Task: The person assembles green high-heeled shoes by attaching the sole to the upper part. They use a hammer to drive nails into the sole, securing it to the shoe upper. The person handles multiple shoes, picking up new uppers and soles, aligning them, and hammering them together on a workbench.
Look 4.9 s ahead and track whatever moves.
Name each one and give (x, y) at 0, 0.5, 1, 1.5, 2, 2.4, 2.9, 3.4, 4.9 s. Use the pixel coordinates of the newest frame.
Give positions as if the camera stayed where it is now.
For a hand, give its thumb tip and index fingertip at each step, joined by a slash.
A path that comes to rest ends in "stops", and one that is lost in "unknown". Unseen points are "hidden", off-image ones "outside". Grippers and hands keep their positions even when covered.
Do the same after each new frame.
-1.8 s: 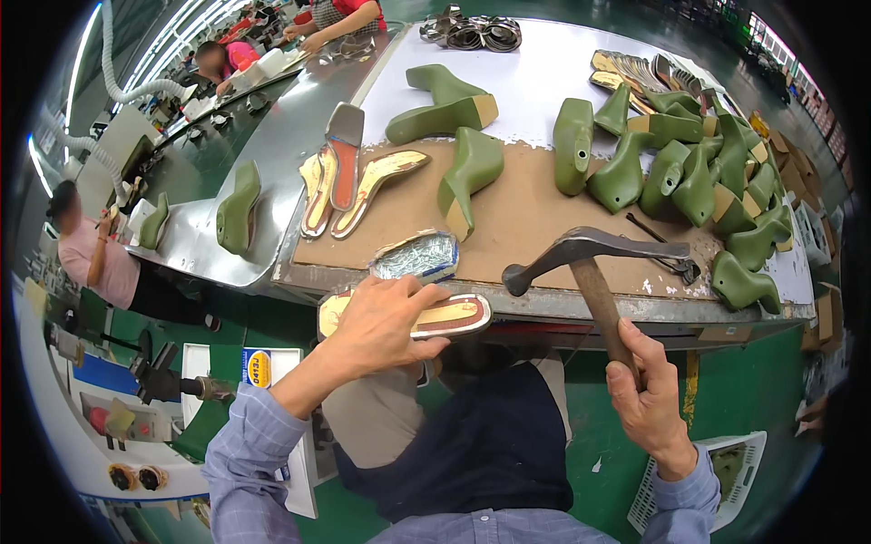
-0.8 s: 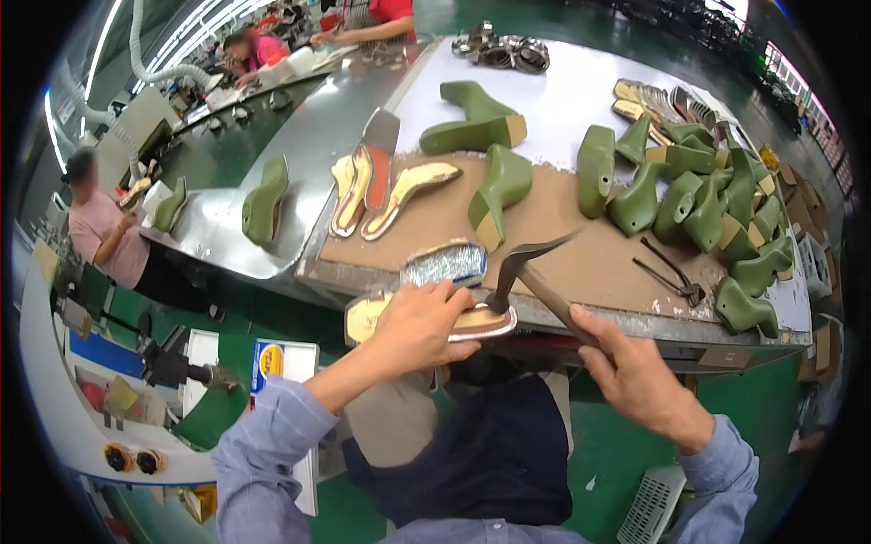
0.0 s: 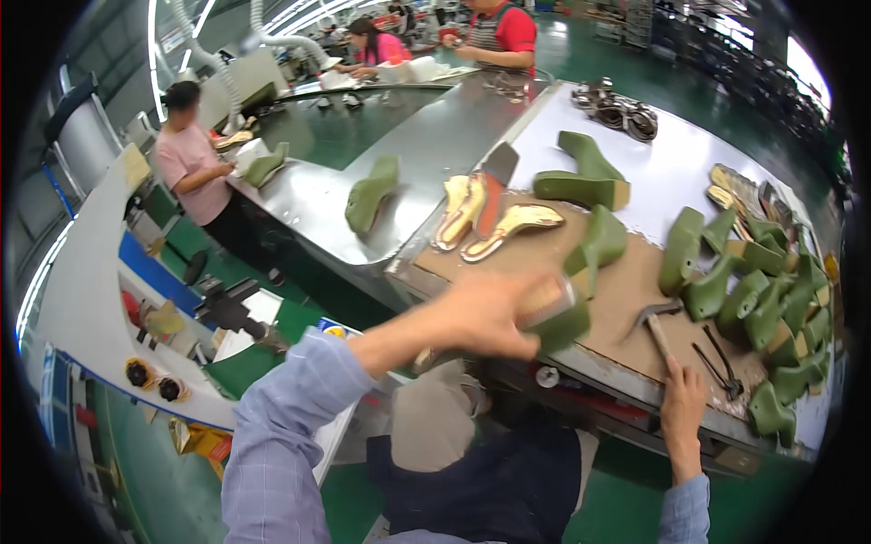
cobbler's hammer with wooden handle: (660, 337) (647, 328) (643, 316) (648, 312) (655, 315) (661, 319) (673, 321) stops
green shoe last: (555, 324) (392, 207) (328, 187) stops
yellow and red insole: (524, 306) (405, 234) (343, 202) stops
yellow and red insole: (453, 201) (453, 201) (453, 201) (453, 201) (453, 201) (445, 191) (473, 166) (544, 288) (495, 342)
yellow and red insole: (493, 188) (493, 188) (493, 188) (516, 179) (526, 211) (560, 235) stops
yellow and red insole: (509, 227) (509, 227) (509, 227) (509, 227) (514, 175) (524, 220) stops
green shoe last: (680, 250) (680, 250) (680, 250) (680, 250) (680, 250) (680, 250) (677, 244) (627, 265) (498, 369)
left hand: (517, 337)/(519, 277) (378, 229)/(350, 228) (323, 192)/(300, 193) (501, 203)/(491, 179) (508, 215)/(500, 212) (448, 199)/(439, 196) (457, 164)/(464, 181) (528, 262)/(543, 267) (525, 305)/(521, 301)
right hand: (670, 381)/(671, 355) (675, 383)/(676, 360) (672, 387)/(674, 365) (667, 385)/(669, 362) (665, 384)/(669, 361) (663, 386)/(667, 362) (656, 263)/(688, 255) (650, 308)/(640, 305) (543, 392)/(546, 354)

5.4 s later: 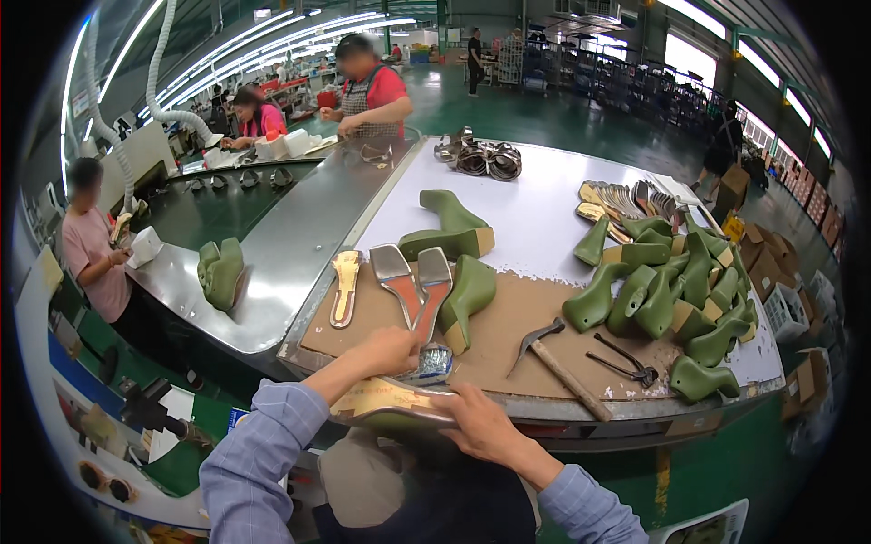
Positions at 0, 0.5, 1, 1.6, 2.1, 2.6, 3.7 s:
cobbler's hammer with wooden handle: (555, 367) (555, 367) (555, 367) (571, 368) (527, 384) (553, 367) (670, 305)
yellow and red insole: (392, 401) (391, 399) (402, 397) stops
green shoe last: (401, 423) (403, 424) (431, 425) (443, 424) (443, 425) (451, 421) hidden
left hand: (412, 361)/(409, 358) (409, 335)/(413, 333) (435, 389)/(439, 388) (442, 401)/(439, 396) (451, 404)/(446, 398) (437, 422)/(434, 381) (444, 428)/(428, 392)
right hand: (444, 432)/(436, 398) (444, 429)/(436, 396) (486, 417)/(493, 379) (582, 418)/(586, 393) (558, 447)/(559, 412) (578, 437)/(581, 401) (658, 390)/(672, 348)

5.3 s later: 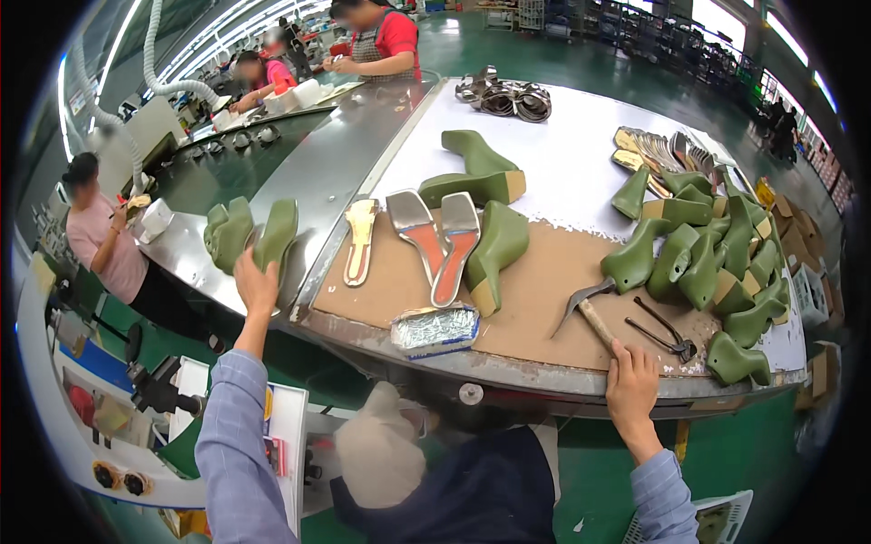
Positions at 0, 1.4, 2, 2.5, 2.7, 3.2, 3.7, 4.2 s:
yellow and red insole: (457, 248) (455, 308) (485, 334) (504, 297) (394, 284) (416, 364) (419, 369) (415, 387)
green shoe last: (736, 360) (736, 360) (730, 377) (485, 369) (453, 382) (436, 397) (432, 404) (420, 413)
left hand: (281, 255)/(263, 246) (466, 323)/(476, 325) (491, 343)/(493, 316) (469, 354)/(523, 339) (423, 364)/(491, 338) (356, 340)/(360, 319) (351, 346)/(354, 316) (355, 367)/(366, 361)
right hand: (617, 365)/(620, 344) (660, 302)/(679, 286) (743, 350)/(762, 365) (501, 399)/(511, 339) (498, 438)/(502, 387) (470, 418)/(478, 373) (479, 403)/(483, 365) (474, 403)/(472, 370)

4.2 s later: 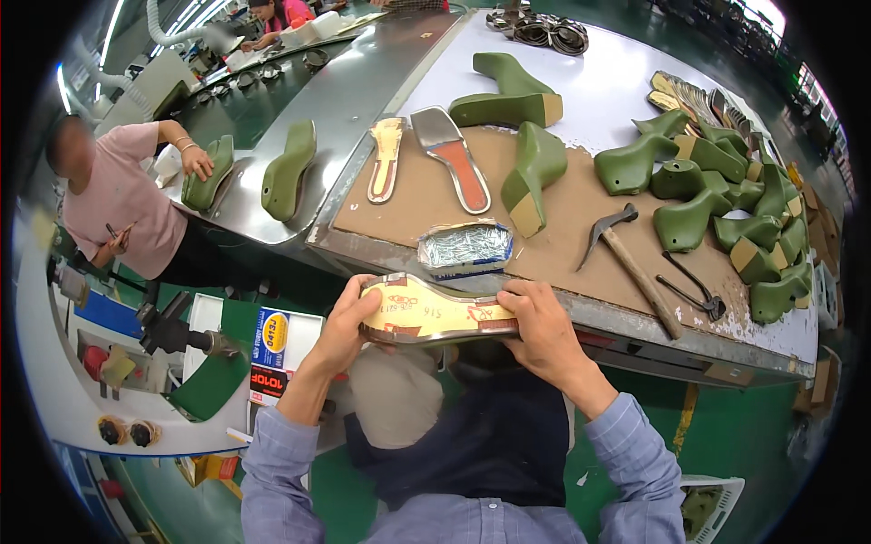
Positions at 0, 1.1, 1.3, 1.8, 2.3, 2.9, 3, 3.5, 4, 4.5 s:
yellow and red insole: (438, 313) (441, 306) (445, 288) (743, 149) (723, 294) (706, 268) (676, 229) (431, 278) (433, 311) (440, 310)
green shoe last: (442, 343) (447, 277) (458, 273) (643, 129) stops
green shoe last: (505, 109) (505, 109) (505, 109) (505, 109) (516, 119) (488, 114) (478, 165) (446, 337) stops
left hand: (374, 289)/(386, 283) (327, 253)/(381, 245) (334, 220)/(391, 218) (493, 141)/(486, 105) (495, 136)/(512, 105) (494, 83)/(516, 102) (470, 110)/(509, 133) (326, 233)/(359, 197) (365, 271)/(368, 250) (481, 240)/(480, 234)
right hand: (501, 333)/(503, 295) (498, 331)/(507, 286) (498, 330)/(512, 281) (730, 191)/(722, 187) (695, 347)/(694, 337) (667, 355)/(655, 324) (632, 330)/(639, 290) (504, 328)/(503, 278) (502, 334)/(488, 288) (488, 343)/(494, 281)

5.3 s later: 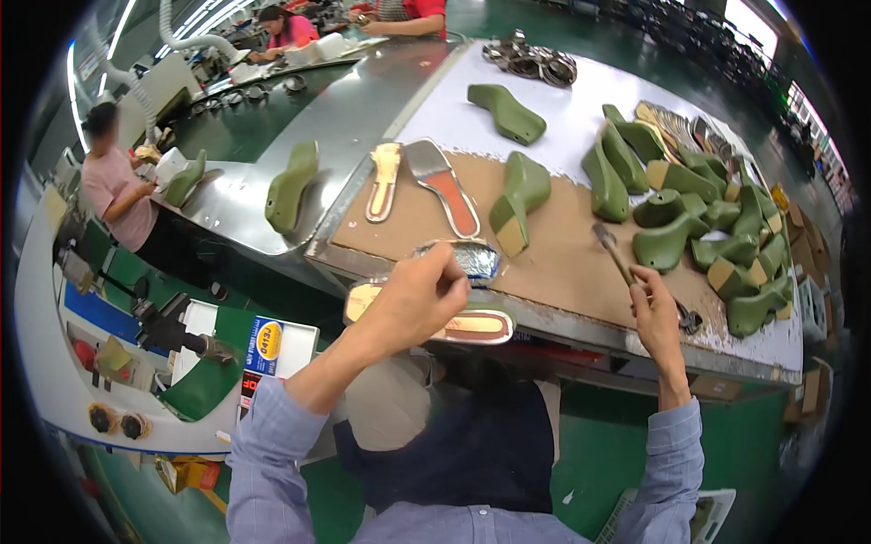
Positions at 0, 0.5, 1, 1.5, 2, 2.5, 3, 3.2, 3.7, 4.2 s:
cobbler's hammer with wooden handle: (621, 261) (609, 307) (607, 314) (606, 323) (616, 315) (606, 311) (673, 300) (555, 312) (597, 296) (595, 329)
green shoe last: (472, 327) (504, 312) (507, 314) (505, 312) (502, 310) hidden hidden hidden hidden hidden
left hand: (461, 282)/(450, 279) (477, 314)/(477, 306) (480, 318)/(479, 310) (477, 322)/(479, 315) (480, 325)/(481, 319) (466, 348)/(470, 300) stops
right hand: (628, 293)/(630, 268) (609, 346)/(615, 322) (603, 355)/(612, 327) (607, 376)/(615, 341) (606, 398)/(624, 346) (605, 387)/(624, 341) (629, 386)/(658, 351) (586, 375)/(592, 338) (600, 370)/(618, 331) (569, 385)/(583, 349)

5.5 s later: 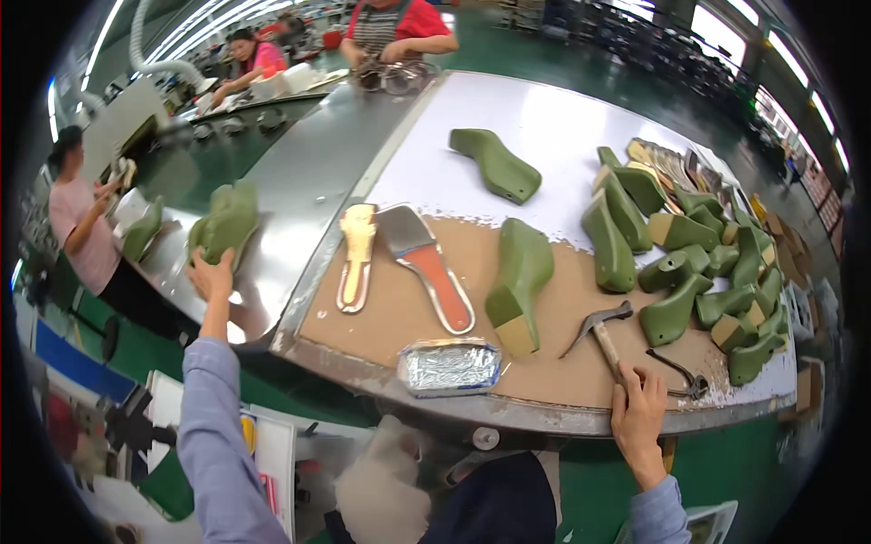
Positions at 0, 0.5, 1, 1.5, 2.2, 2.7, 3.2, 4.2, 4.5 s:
cobbler's hammer with wooden handle: (607, 347) (625, 378) (625, 378) (625, 378) (625, 378) (625, 378) (618, 357) (643, 407) (621, 428)
yellow and red insole: (357, 257) (341, 210) (433, 251) (443, 417) (429, 429) (435, 433) (447, 443) (456, 440) (459, 440)
green shoe last: (519, 282) (519, 277) (423, 358) (456, 418) (431, 437) (437, 436) (485, 451) (496, 446) (494, 447)
left hand: (239, 246)/(209, 242) (340, 241)/(327, 217) (370, 296)/(430, 273) (359, 358)/(350, 328) (462, 356)/(458, 348) (477, 330)/(477, 322) (501, 415)/(498, 408) (480, 442)/(476, 395) (483, 446)/(476, 403)
right hand: (626, 392)/(630, 364) (525, 288)/(515, 254) (392, 299)/(450, 227) (496, 440)/(515, 394) (483, 446)/(486, 406) (482, 446)/(488, 407) (624, 391)/(636, 358) (631, 482)/(649, 437) (617, 489)/(639, 451)

